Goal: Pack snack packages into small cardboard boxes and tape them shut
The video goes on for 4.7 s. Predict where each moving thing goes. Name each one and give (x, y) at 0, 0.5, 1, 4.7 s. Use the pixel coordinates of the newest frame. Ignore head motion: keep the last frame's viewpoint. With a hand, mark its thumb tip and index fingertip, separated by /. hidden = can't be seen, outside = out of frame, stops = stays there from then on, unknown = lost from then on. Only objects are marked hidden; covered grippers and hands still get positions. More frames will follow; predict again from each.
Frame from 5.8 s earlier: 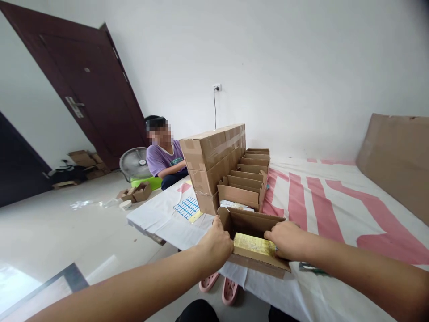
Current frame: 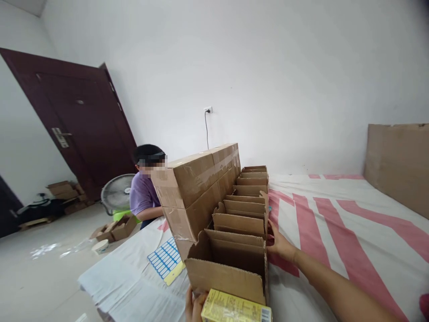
yellow snack box: hidden (237, 303) (240, 289) (237, 287)
small open cardboard box: hidden (229, 255) (233, 244) (237, 243)
small open cardboard box: (240, 220) (240, 213) (242, 206) (244, 201)
right hand: (261, 250)/(263, 216) (260, 243)/(264, 211) (259, 232)/(264, 206) unknown

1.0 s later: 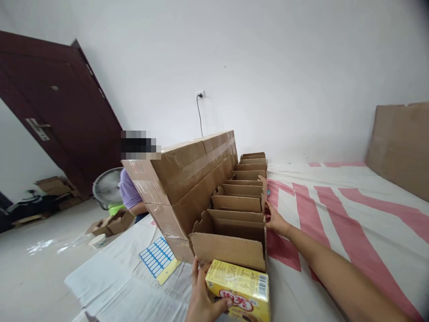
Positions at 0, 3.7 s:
left hand: (230, 290)/(213, 265) (222, 289)/(205, 261)

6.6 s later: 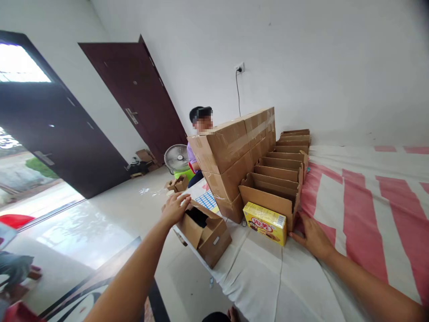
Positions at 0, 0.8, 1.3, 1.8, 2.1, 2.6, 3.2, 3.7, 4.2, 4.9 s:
small taped cardboard box: (203, 233) (235, 264) (288, 293) (302, 304) (299, 319) (295, 317) (294, 308) (295, 304) (296, 302) (294, 305)
green utility knife: hidden outside outside (388, 274) (293, 257) (293, 261) (390, 292) outside hidden hidden
left hand: (189, 198)/(190, 197) (226, 234)/(220, 223) (259, 254)/(260, 252) (263, 274)/(270, 251) (263, 276)/(268, 252) (262, 276)/(268, 252) (262, 273)/(268, 252) stops
right hand: (291, 231)/(296, 213) (293, 236)/(296, 215) outside (387, 280)/(359, 248) (294, 265)/(272, 252) (302, 265)/(276, 262) (369, 304)/(324, 291) outside (364, 292)/(344, 276) (331, 282)/(320, 282)

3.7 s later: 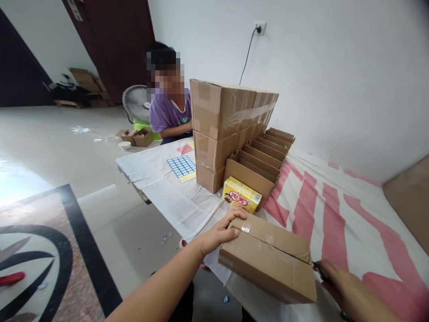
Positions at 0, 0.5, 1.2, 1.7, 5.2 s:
small taped cardboard box: (267, 256) (268, 254) (267, 256) (265, 245) (277, 255)
green utility knife: (333, 286) hidden hidden (350, 291) (350, 291)
left hand: (240, 233)/(245, 219) (240, 232)/(246, 220) (240, 232)/(246, 219) (241, 226)/(243, 217) (233, 230)/(235, 211)
right hand: (322, 278)/(312, 272) (311, 250)/(301, 240) (293, 243)/(285, 243) outside unknown

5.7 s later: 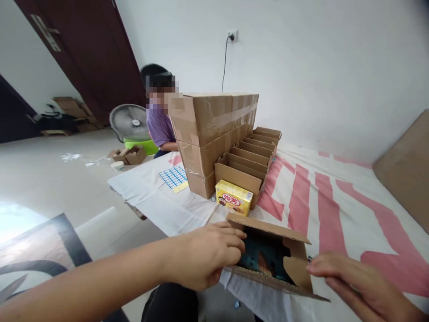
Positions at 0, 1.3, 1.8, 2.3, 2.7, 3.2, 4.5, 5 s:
small taped cardboard box: (271, 257) (271, 256) (270, 261) (231, 224) stops
blue snack bag: (265, 259) (265, 259) (285, 280) (269, 199) (272, 162) (261, 144) (294, 273) (241, 258)
left hand: (222, 270)/(234, 274) (220, 269)/(222, 260) (218, 258)/(222, 259) (198, 218)/(196, 220) (256, 193)/(253, 147) (253, 138)/(249, 139) (255, 249)/(251, 220) (224, 252)/(226, 240)
right hand: (319, 280)/(300, 274) (244, 266)/(237, 265) (243, 255)/(244, 258) (293, 185)/(280, 183) (292, 152)/(300, 156) (275, 149)/(282, 140) unknown

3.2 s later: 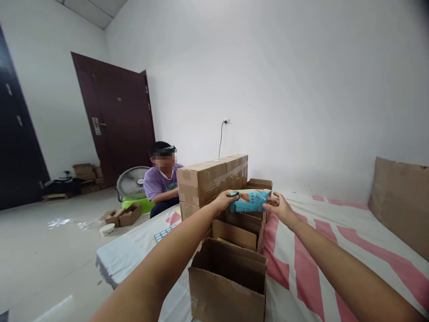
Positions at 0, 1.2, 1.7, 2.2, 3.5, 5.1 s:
small open cardboard box: (237, 232) (237, 232) (237, 232) (237, 232) (238, 229) (245, 215)
small taped cardboard box: (228, 282) (228, 282) (228, 282) (224, 269) (226, 269) (240, 246)
blue snack bag: (249, 200) (259, 308) outside outside (223, 319) (245, 291)
left hand: (243, 195)/(241, 195) (243, 307)/(243, 280) outside (208, 315)/(209, 306) (212, 308)/(210, 296) (229, 275)/(226, 269)

